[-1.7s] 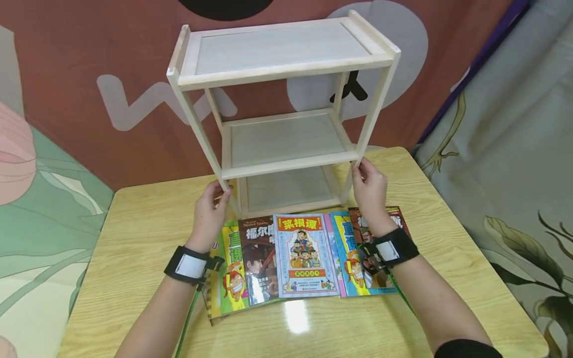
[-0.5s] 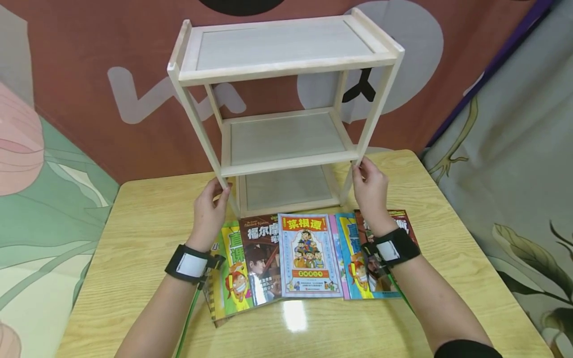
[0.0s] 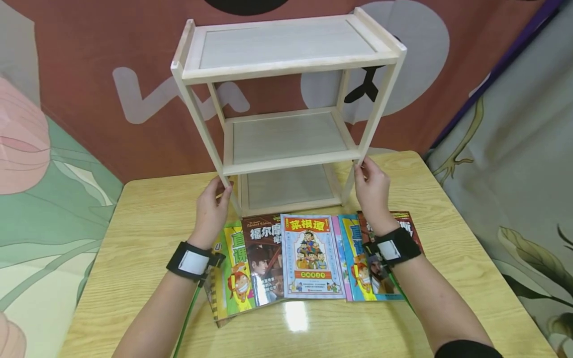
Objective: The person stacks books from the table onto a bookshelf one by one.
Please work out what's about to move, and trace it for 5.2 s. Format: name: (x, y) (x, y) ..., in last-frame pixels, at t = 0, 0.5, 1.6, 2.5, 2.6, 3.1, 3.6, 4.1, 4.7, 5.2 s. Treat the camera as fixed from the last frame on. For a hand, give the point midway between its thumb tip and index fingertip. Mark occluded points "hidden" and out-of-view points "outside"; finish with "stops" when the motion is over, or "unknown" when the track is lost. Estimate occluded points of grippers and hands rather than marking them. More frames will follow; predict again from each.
pale blue cartoon book with red and yellow title: (311, 255) (311, 255) (311, 255) (311, 255) (311, 255) (311, 255) (311, 252) (308, 241) (296, 262) (295, 255)
left hand: (232, 181) (232, 180) (232, 184) (261, 232) (263, 235) (265, 239) (265, 240) (265, 240) (268, 250) (275, 256)
right hand: (358, 159) (357, 158) (356, 161) (335, 201) (318, 220) (303, 281) (311, 269) (321, 250) (307, 271) (312, 261)

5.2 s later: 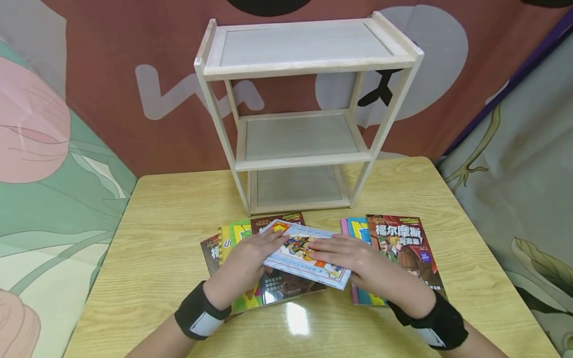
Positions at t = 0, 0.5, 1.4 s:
pale blue cartoon book with red and yellow title: (305, 253) (299, 236) (304, 219)
left hand: (284, 254) (274, 244) (277, 221)
right hand: (322, 260) (316, 257) (333, 221)

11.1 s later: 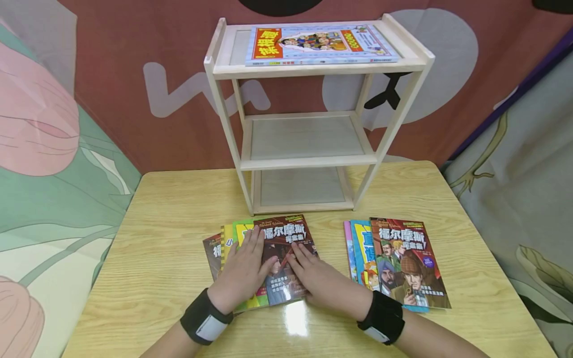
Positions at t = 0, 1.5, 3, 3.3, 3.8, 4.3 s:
dark red Sherlock Holmes comic book: (287, 257) (304, 255) (305, 236) (305, 232) stops
right hand: (298, 274) (328, 255) (332, 247) (319, 250) (329, 236) (335, 228)

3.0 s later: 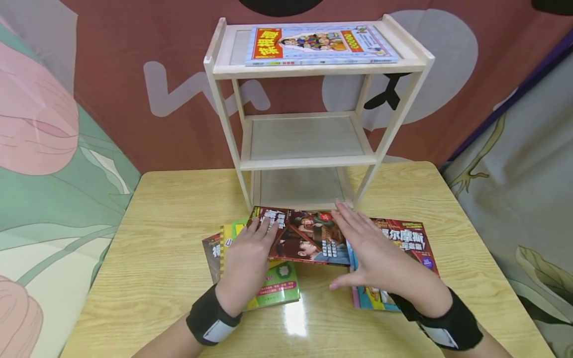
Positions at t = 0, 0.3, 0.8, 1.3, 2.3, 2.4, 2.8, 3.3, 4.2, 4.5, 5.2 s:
dark red Sherlock Holmes comic book: (304, 236) (304, 232) (301, 232) (303, 229) (312, 176) (313, 172) (309, 172) (309, 170) (309, 157) (309, 153) (309, 145)
left hand: (271, 235) (276, 234) (278, 233) (281, 228) (290, 178) (291, 175) (292, 177) (303, 190) (303, 172) (302, 167) (300, 158)
right hand: (332, 248) (318, 250) (329, 236) (335, 228) (347, 174) (345, 171) (333, 175) (325, 187) (326, 172) (326, 166) (323, 158)

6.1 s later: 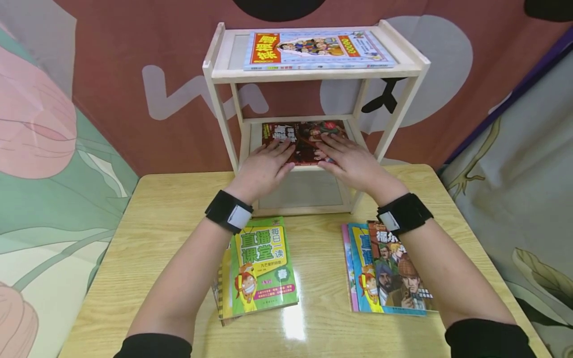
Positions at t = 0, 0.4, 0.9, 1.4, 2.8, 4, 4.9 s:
left hand: (297, 156) (296, 153) (295, 151) (293, 149) (280, 136) (273, 243) (259, 260)
right hand: (322, 154) (322, 151) (320, 149) (333, 129) (343, 124) (282, 251) (265, 295)

